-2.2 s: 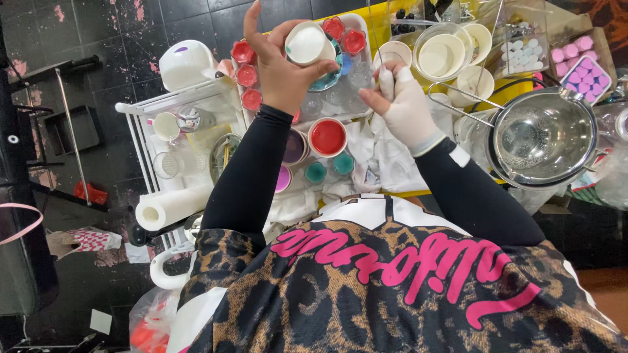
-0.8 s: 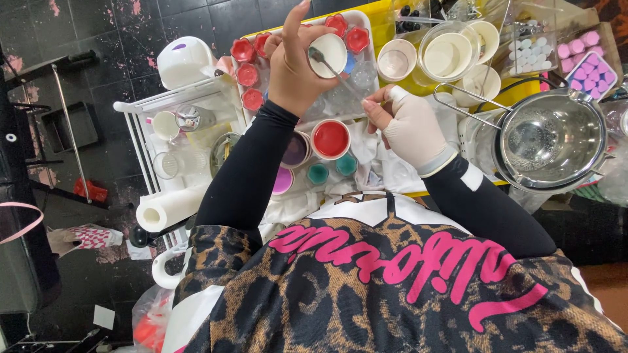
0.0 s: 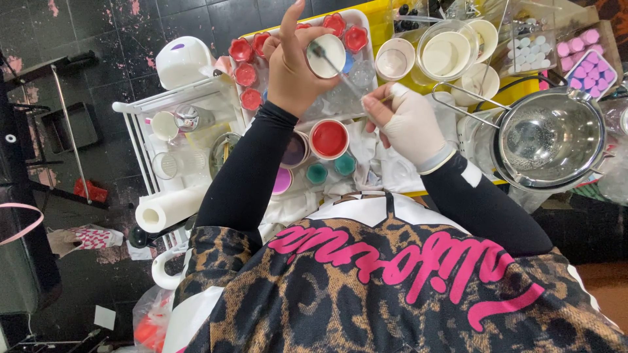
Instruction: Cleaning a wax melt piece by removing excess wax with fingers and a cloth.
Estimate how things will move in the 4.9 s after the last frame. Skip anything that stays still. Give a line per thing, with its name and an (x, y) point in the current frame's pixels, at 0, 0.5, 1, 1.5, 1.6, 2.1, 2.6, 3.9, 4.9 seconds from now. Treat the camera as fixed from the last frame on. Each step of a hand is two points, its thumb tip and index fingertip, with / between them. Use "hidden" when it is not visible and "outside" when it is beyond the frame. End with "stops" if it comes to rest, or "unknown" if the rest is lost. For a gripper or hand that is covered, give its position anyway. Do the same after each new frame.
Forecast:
paper cup of teal wax: (326, 56) (324, 54) (305, 48) (289, 48) (287, 48) (293, 48) (297, 48) (266, 140) (296, 140)
white-handled metal spatula: (352, 87) (350, 94) (361, 101) (360, 103) (360, 105) (379, 95) (359, 98) (330, 43) (323, 32)
left hand: (341, 74)/(298, 7) (344, 75)/(292, 5) (335, 65)/(248, 2) (315, 56)/(226, 10) (311, 54)/(224, 11) (311, 45)/(236, 11) (318, 47)/(245, 9) (226, 126)/(259, 111) (261, 123)/(292, 114)
right hand: (368, 102)/(368, 106) (365, 103)/(360, 112) (374, 114)/(374, 105) (376, 124)/(374, 111) (377, 128)/(372, 114) (391, 116)/(394, 99) (367, 113)/(368, 96) (353, 39)/(348, 30) (363, 12)/outside

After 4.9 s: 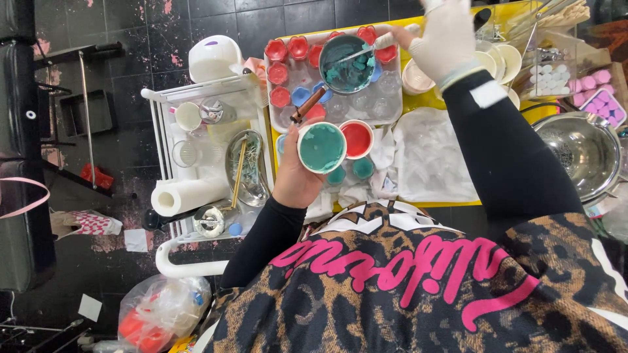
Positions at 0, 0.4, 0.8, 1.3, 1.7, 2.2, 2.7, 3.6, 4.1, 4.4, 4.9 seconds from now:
paper cup of teal wax: (322, 147) (379, 157) (443, 177) (404, 177) (404, 180) (382, 178) (367, 173) (395, 172) (398, 174) stops
white-handled metal spatula: (365, 50) (365, 50) (365, 50) (365, 50) (365, 50) (356, 42) (348, 42) (338, 49) stops
left hand: (290, 127)/(320, 121) (353, 126)/(393, 134) (410, 231)/(430, 134) (421, 196)/(405, 153) (419, 203)/(406, 158) (408, 200)/(379, 160) (394, 195)/(369, 159) (416, 200)/(394, 152) (419, 200)/(396, 156) stops
right hand: (398, 31)/outside (386, 199)/(387, 122) (411, 202)/(450, 153) (427, 163)/(422, 156) (423, 160)/(420, 157) (357, 55)/(365, 46) (348, 59)/(353, 52) (540, 40)/(544, 27) (530, 52)/(540, 40) (514, 53)/(517, 49) (518, 49)/(522, 42)

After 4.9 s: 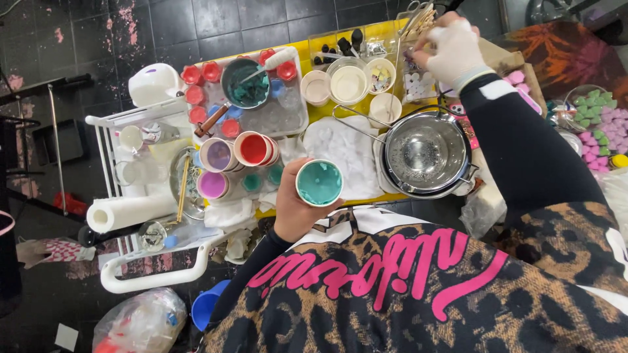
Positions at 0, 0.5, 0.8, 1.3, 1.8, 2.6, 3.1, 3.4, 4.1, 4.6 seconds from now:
paper cup of teal wax: (319, 183) (338, 183) (328, 186) (342, 187) (344, 192) (347, 200) (348, 202) (338, 196) (319, 185) (321, 183)
metal scissors: (412, 29) (499, 82) (459, 164) (405, 190) (390, 189) (382, 202) (380, 203) (458, 167) (413, 28) (397, 31)
left hand: (340, 203)/(312, 163) (337, 220)/(330, 159) (300, 164)/(331, 163) (309, 167)/(339, 163) (316, 173)/(335, 168) (318, 185)/(342, 173) (322, 189)/(342, 176) (309, 178)/(336, 170) (293, 171)/(319, 164) (294, 166)/(319, 156)
right hand: (418, 58)/(420, 52) (520, 69)/(512, 90) (472, 172)/(459, 147) (413, 218)/(420, 190) (404, 216)/(418, 177) (394, 223)/(403, 197) (381, 211)/(389, 199) (471, 181)/(476, 163) (423, 43)/(424, 39) (431, 47)/(440, 37)

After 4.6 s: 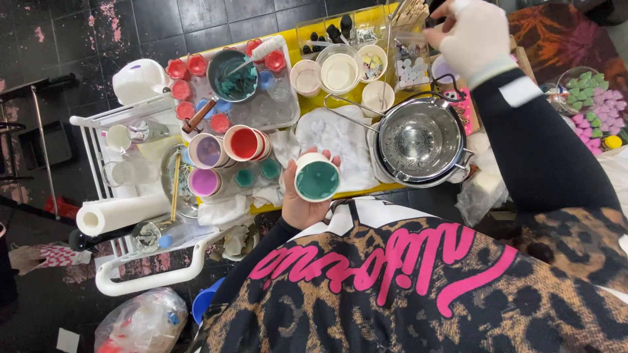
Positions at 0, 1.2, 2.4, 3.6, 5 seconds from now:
paper cup of teal wax: (317, 178) (198, 222) (274, 180) (220, 192) (258, 182)
small clear mold with teal wax: (270, 169) (281, 164) (441, 122) (455, 120) (455, 120)
small clear mold with teal wax: (244, 177) (244, 177) (244, 177) (244, 177) (478, 141)
small white wiping cloth: hidden hidden hidden (339, 186) (341, 164)
left hand: (288, 162)/(314, 151) (171, 214)/(190, 196) (255, 156)/(285, 153) (193, 175)/(221, 161) (236, 158)/(268, 152)
right hand: (428, 34)/(437, 23) (281, 176)/(281, 148) (437, 139)/(452, 111) (337, 192)/(335, 181) (462, 156)/(496, 142)

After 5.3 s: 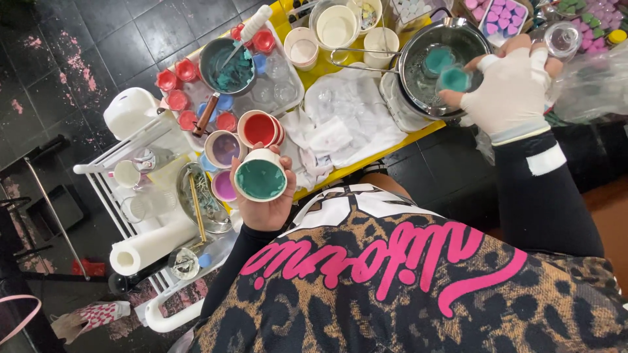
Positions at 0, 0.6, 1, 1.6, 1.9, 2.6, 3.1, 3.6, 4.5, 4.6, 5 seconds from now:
paper cup of teal wax: (261, 176) (260, 176) (257, 175) (259, 177) (259, 176) (235, 191) (209, 212) (192, 230) (236, 187) (247, 182) (304, 166)
small clear mold with teal wax: (453, 81) (450, 91) (428, 91) stops
small white wiping cloth: (330, 135) (330, 135) (330, 135) (330, 135) (330, 135) (332, 140) (317, 136) (270, 175) (281, 164) (279, 154) hidden
left hand: (234, 160)/(261, 145) (233, 161)/(260, 145) (230, 160)/(257, 143) (232, 161)/(258, 145) (231, 160)/(258, 144) (206, 180)/(228, 160) (178, 205)/(197, 184) (162, 229)/(177, 204) (201, 183)/(217, 161) (216, 175)/(234, 159) (278, 145)/(299, 135)
right hand: (445, 102)/(474, 76) (446, 107)/(472, 87) (477, 93)/(489, 83) (458, 92)/(472, 90) (455, 94)/(466, 97) (333, 161)/(320, 145) (319, 151)/(317, 143) (277, 196)/(276, 192) (282, 172)/(277, 165) (289, 159)/(283, 149) (322, 156)/(310, 144)

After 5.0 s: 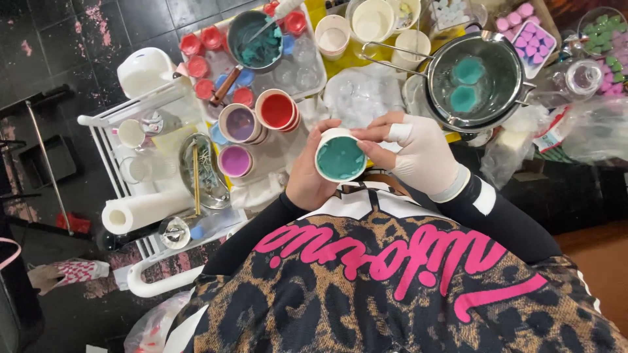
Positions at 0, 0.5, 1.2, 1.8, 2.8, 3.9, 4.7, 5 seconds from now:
paper cup of teal wax: (341, 156) (354, 158) (343, 155) (328, 147) (275, 63) outside outside outside
left hand: (314, 131)/(337, 125) (343, 134)/(355, 130) (332, 142)/(332, 118) (312, 133)/(315, 112) (258, 50)/(285, 49) outside outside outside
right hand: (365, 149)/(355, 134) (366, 155)/(361, 138) (353, 146)/(355, 140) (340, 134)/(349, 124) (286, 56)/(286, 47) outside outside outside

